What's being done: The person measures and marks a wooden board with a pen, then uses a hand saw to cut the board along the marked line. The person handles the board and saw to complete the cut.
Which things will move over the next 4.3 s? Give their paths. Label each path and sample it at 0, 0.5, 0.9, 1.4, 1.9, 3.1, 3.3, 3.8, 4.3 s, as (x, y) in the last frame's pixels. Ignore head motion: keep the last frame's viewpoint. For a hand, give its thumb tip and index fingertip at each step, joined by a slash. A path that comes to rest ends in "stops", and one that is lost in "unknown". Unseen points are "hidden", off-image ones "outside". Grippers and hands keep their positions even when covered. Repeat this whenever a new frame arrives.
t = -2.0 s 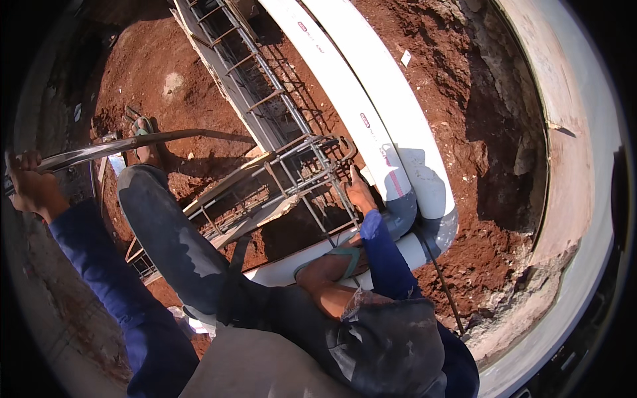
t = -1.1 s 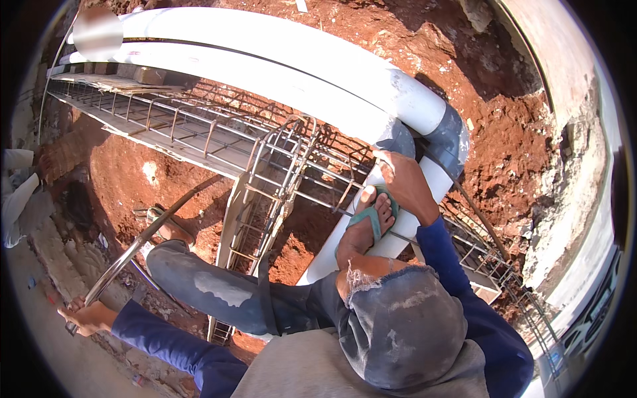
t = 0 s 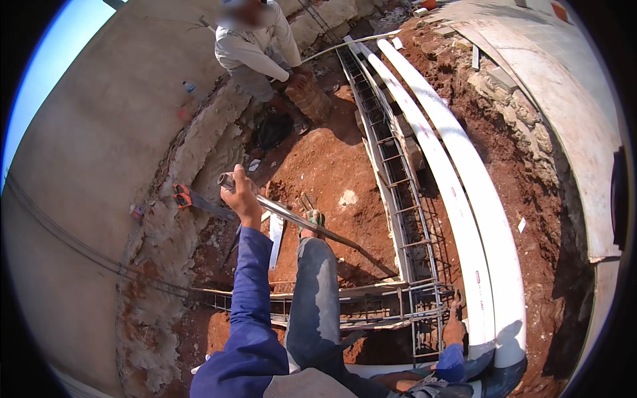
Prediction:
long metal crowbar: (307, 225) (313, 219) (314, 225) (311, 211) (306, 210) (299, 199) (277, 180) (274, 183) (315, 250)
left hand: (238, 165)/(237, 180) (246, 160)/(245, 174) (253, 159)/(254, 174) (237, 142)/(239, 155) (235, 141)/(235, 154) (234, 129)/(233, 145) (232, 145)/(231, 160) (255, 208)/(254, 204) (240, 235)/(259, 228)
right hand: (449, 322)/(457, 308) (443, 333)/(450, 326) (437, 357)/(450, 352) (426, 342)/(438, 337) (426, 342)/(439, 336) (431, 347)/(450, 338) (432, 346)/(454, 334) (332, 236)/(323, 258) (294, 294)/(296, 295)

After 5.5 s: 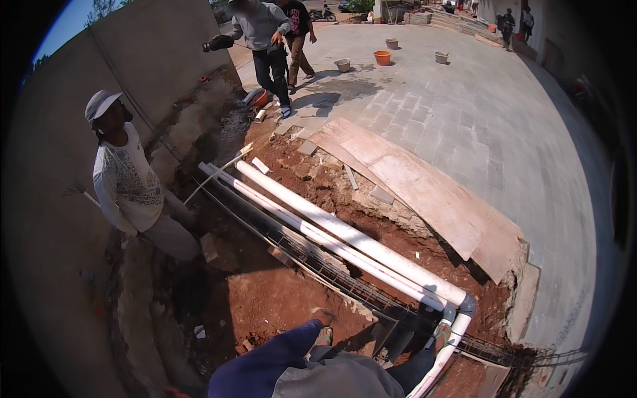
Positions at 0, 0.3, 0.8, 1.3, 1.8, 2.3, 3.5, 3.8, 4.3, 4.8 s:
long metal crowbar: (374, 391) outside (358, 390) (436, 384) (446, 389) hidden (461, 381) stops
long plywood board: (410, 179) (410, 179) (410, 179) (410, 179) (410, 179) (418, 205) (382, 240) (368, 254) (400, 223) (427, 284)
left hand: (333, 321)/(330, 321) (322, 313)/(318, 317) (335, 273)/(332, 275) (327, 288)/(320, 287) (331, 334)/(323, 336) (337, 369)/(329, 370) (384, 258)/(378, 257) (358, 264)/(356, 260) (349, 300)/(354, 284) (336, 339)/(347, 324)
right hand: outside outside (328, 394)/outside (424, 383)/(421, 390) (444, 380)/(441, 383) (465, 248)/(461, 252) (383, 326)/(376, 322) (360, 341)/(357, 353) (421, 213)/(432, 221) (424, 314)/(426, 310)

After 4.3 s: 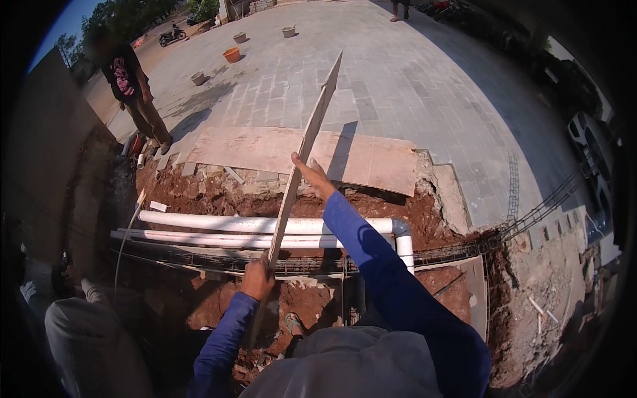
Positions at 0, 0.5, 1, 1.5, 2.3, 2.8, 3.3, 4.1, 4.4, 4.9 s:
long plywood board: (294, 184) (348, 226) (359, 241) (373, 229) (357, 225) (311, 224) (307, 268) (303, 268) (306, 263) (314, 269)
left hand: (274, 274)/(271, 257) (291, 314)/(291, 296) (355, 257)/(355, 237) (368, 206)/(359, 179) (298, 227)/(290, 214) (271, 228)/(264, 220) (266, 259)/(266, 251) (267, 265)/(268, 260) (270, 259)/(271, 255) (264, 262)/(266, 255)
right hand: (298, 164)/(317, 167) (358, 252)/(358, 249) (391, 271)/(387, 261) (375, 270)/(379, 261) (412, 247)/(407, 244) (435, 249)/(452, 239) (412, 251)/(417, 237) (387, 255)/(382, 245) (388, 252)/(382, 245) (379, 250)/(375, 247)

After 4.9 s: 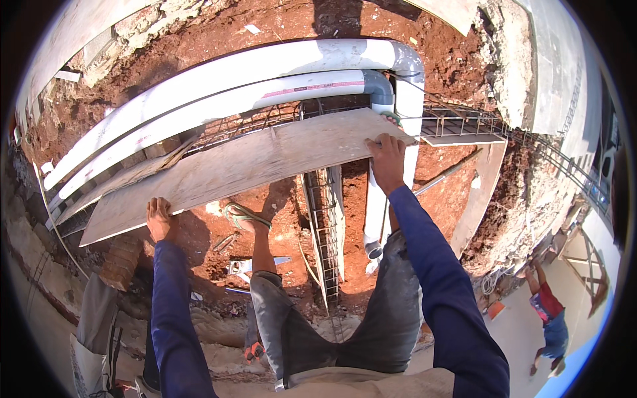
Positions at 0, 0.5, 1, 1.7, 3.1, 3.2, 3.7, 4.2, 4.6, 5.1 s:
long plywood board: (254, 161) (254, 161) (230, 171) (228, 168) (179, 187) (181, 187) (181, 187) (179, 192) (169, 240) (117, 301)
left hand: (169, 213)/(166, 204) (171, 208)/(172, 197) (184, 209)/(183, 200) (194, 196)/(194, 188) (166, 200)/(175, 196) (169, 200)/(176, 197) (165, 206)/(173, 205) (170, 217)/(174, 216) (192, 271)/(191, 263) (177, 321)/(170, 303)
right hand: (376, 151)/(368, 142) (378, 140)/(371, 134) (390, 153)/(381, 136) (395, 141)/(391, 131) (278, 183)/(266, 165) (270, 192)/(269, 167) (189, 150)/(199, 138) (194, 152)/(201, 144) (163, 181)/(173, 166) (104, 280)/(115, 264)

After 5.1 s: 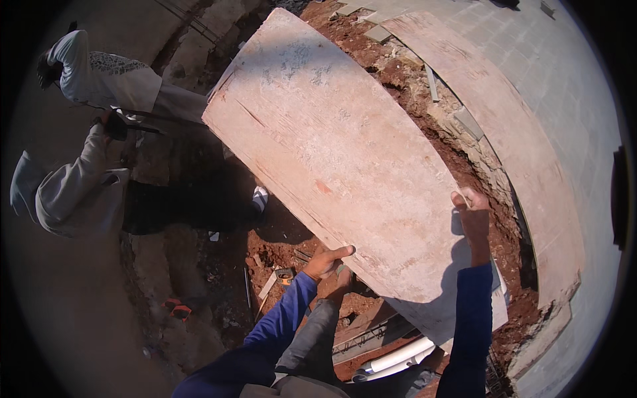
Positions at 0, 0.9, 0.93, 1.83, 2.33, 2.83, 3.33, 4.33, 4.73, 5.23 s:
long plywood board: (348, 179) outside outside (466, 304) (476, 332) (466, 316) (456, 327) (466, 300) (466, 293) (466, 285)
right hand: (452, 195)/(451, 201) outside/(553, 373) (540, 392)/(555, 367) (399, 381)/(400, 384) (508, 385)/(520, 382) outside outside (483, 354)/(486, 354) (479, 333)/(483, 331) (483, 324)/(487, 320)

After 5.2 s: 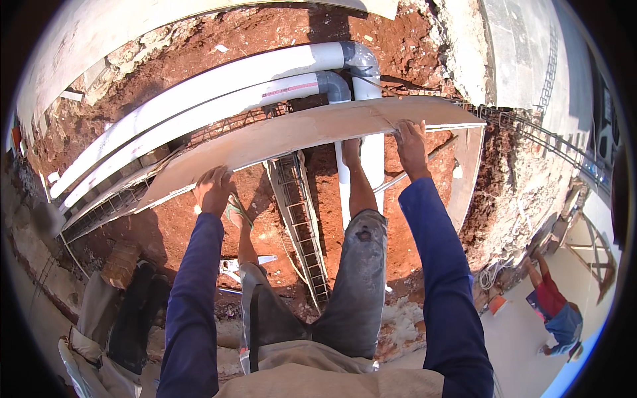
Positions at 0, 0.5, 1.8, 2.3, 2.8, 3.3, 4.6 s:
long plywood board: (309, 130) (280, 136) (299, 127) (300, 128) (302, 128) (316, 112) (220, 146)
left hand: (228, 174)/(225, 168) (252, 165)/(249, 159) (238, 158)/(235, 152) (243, 162)/(228, 151) (217, 151)/(212, 166) (219, 131)/(221, 136) (201, 143)/(210, 146)
right hand: (399, 134)/(400, 126) (420, 135)/(422, 125) (403, 129)/(407, 116) (404, 132)/(408, 117) (406, 134)/(413, 120) (377, 180)/(390, 168) (369, 271)/(372, 268)

